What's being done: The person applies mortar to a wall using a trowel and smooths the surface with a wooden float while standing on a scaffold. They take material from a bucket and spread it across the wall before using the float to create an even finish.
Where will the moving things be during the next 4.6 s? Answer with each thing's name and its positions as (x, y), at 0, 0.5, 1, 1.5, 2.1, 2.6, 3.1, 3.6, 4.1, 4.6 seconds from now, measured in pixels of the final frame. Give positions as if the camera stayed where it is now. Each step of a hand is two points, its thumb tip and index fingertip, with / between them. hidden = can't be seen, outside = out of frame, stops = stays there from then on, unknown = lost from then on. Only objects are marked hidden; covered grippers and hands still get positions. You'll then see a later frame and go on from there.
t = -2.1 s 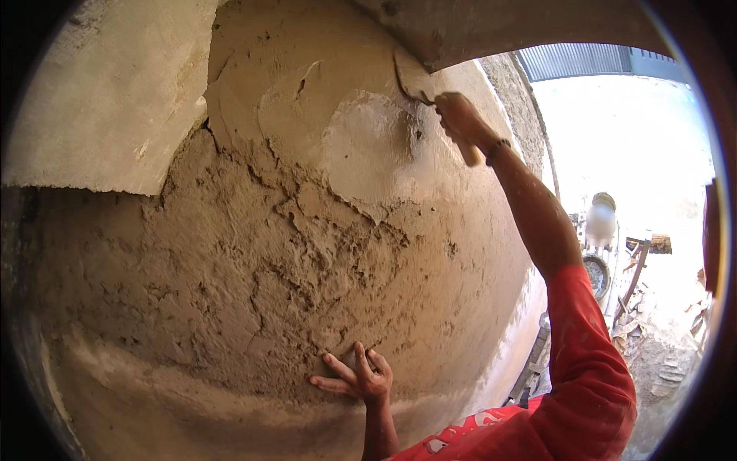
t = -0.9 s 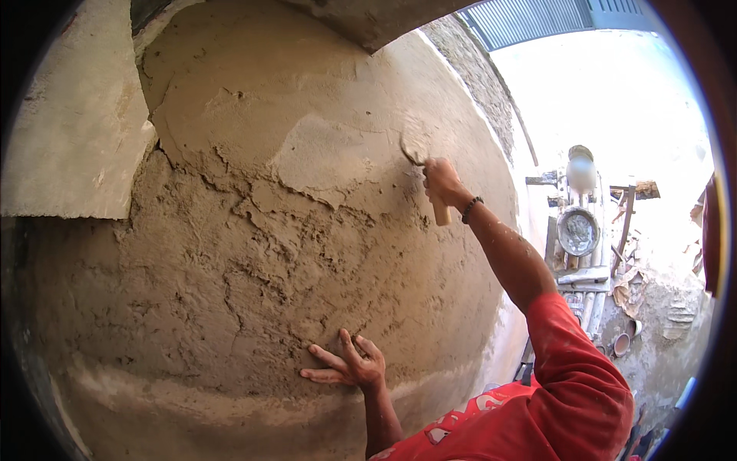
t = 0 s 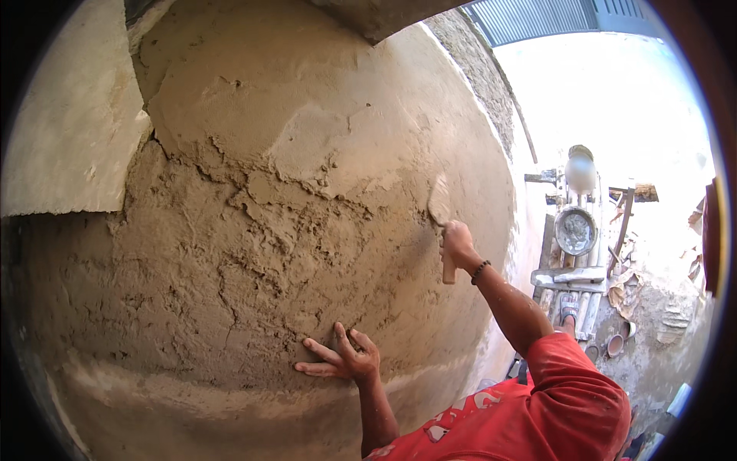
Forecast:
metal trowel with wooden handle: (443, 227) (349, 179) (361, 108) (380, 117) (306, 133) (412, 179) (506, 284) (578, 243) (570, 239) (570, 239)
long wooden float: (570, 278) (570, 278) (570, 278) (570, 278) (570, 278) (570, 278) (570, 278) (570, 278) (570, 278) (557, 285)
left hand: (353, 330)/(336, 324) (352, 330)/(337, 321) (350, 333)/(333, 325) (351, 333)/(335, 325) (352, 331)/(335, 323) (349, 330)/(331, 324) (342, 334)/(312, 333) (344, 334)/(308, 335) (353, 341)/(336, 328) (320, 353)/(281, 357)
right hand: (443, 218)/(441, 225) (349, 193)/(350, 195) (373, 117)/(375, 129) (379, 107)/(378, 121) (323, 144)/(326, 152) (417, 185)/(415, 195) (507, 274)/(506, 281) (580, 248)/(577, 256) (578, 289)/(578, 280) (573, 290)/(576, 280)

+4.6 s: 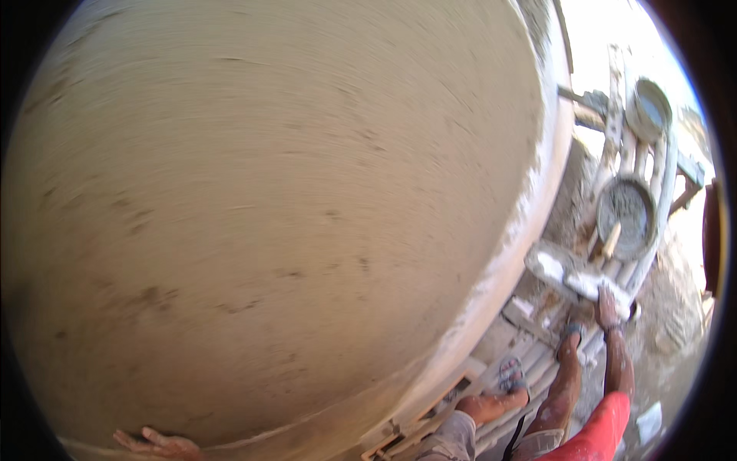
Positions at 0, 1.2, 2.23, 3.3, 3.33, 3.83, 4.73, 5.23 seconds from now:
long wooden float: (579, 281) hidden (196, 32) (260, 203) (239, 187) (26, 280) (250, 243) (22, 269)
left hand: (148, 424)/(126, 419) (173, 408)/(144, 408) (170, 412)/(141, 412) (164, 439)/(144, 440) (163, 437)/(143, 440) (163, 436)/(141, 436) (159, 430)/(139, 431) (159, 431)/(139, 433)

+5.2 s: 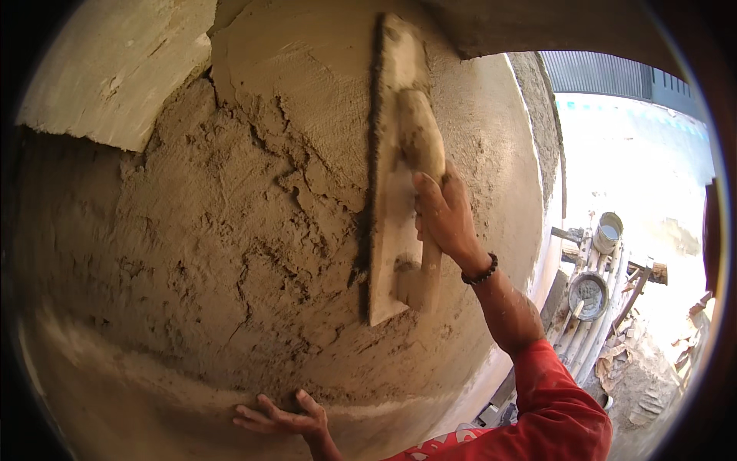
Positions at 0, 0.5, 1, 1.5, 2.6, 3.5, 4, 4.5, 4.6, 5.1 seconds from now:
long wooden float: (403, 171) (323, 185) (432, 284) (478, 197) (345, 146) (391, 202) (428, 76) (483, 182) (495, 220) (463, 174)
right hand: (418, 172)/(421, 173) (359, 238)/(373, 209) (460, 320)/(466, 297) (489, 202)/(490, 209) (369, 174)/(390, 150) (440, 242)/(444, 210) (459, 99)/(462, 84) (498, 204)/(502, 193) (499, 234)/(501, 229) (476, 171)/(476, 181)

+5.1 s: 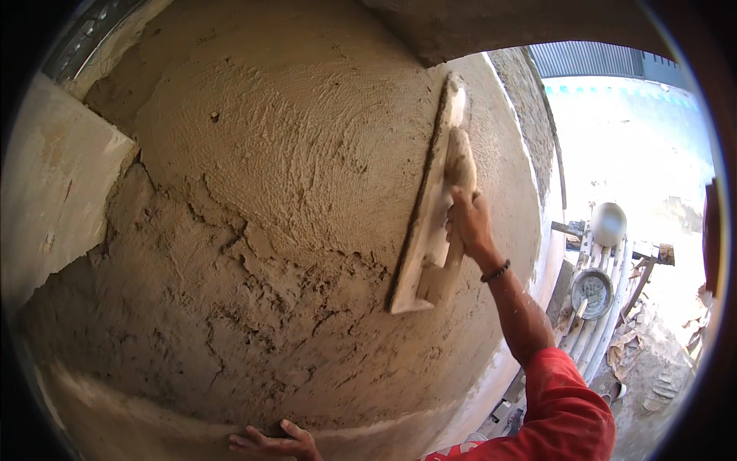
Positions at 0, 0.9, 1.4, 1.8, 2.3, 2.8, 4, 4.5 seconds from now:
long wooden float: (440, 194) (331, 331) (455, 226) (447, 319) (442, 202) (418, 253) (381, 66) (344, 159)
right hand: (453, 190)/(455, 199) (383, 379)/(391, 346) (463, 220)/(468, 229) (452, 324)/(454, 326) (454, 192)/(455, 201) (426, 281)/(431, 276) (408, 74)/(415, 64) (404, 205)/(405, 173)

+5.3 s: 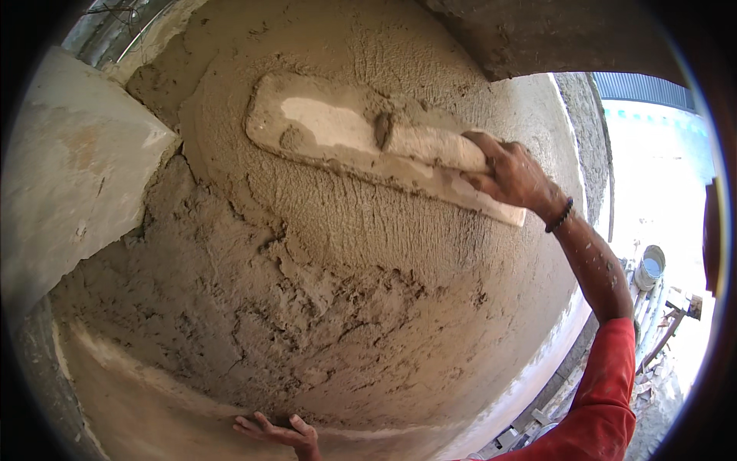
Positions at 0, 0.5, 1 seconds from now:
long wooden float: (386, 148) (437, 80) (456, 140)
right hand: (464, 176)/(463, 142) (452, 72)/(464, 59) (479, 149)/(486, 143)

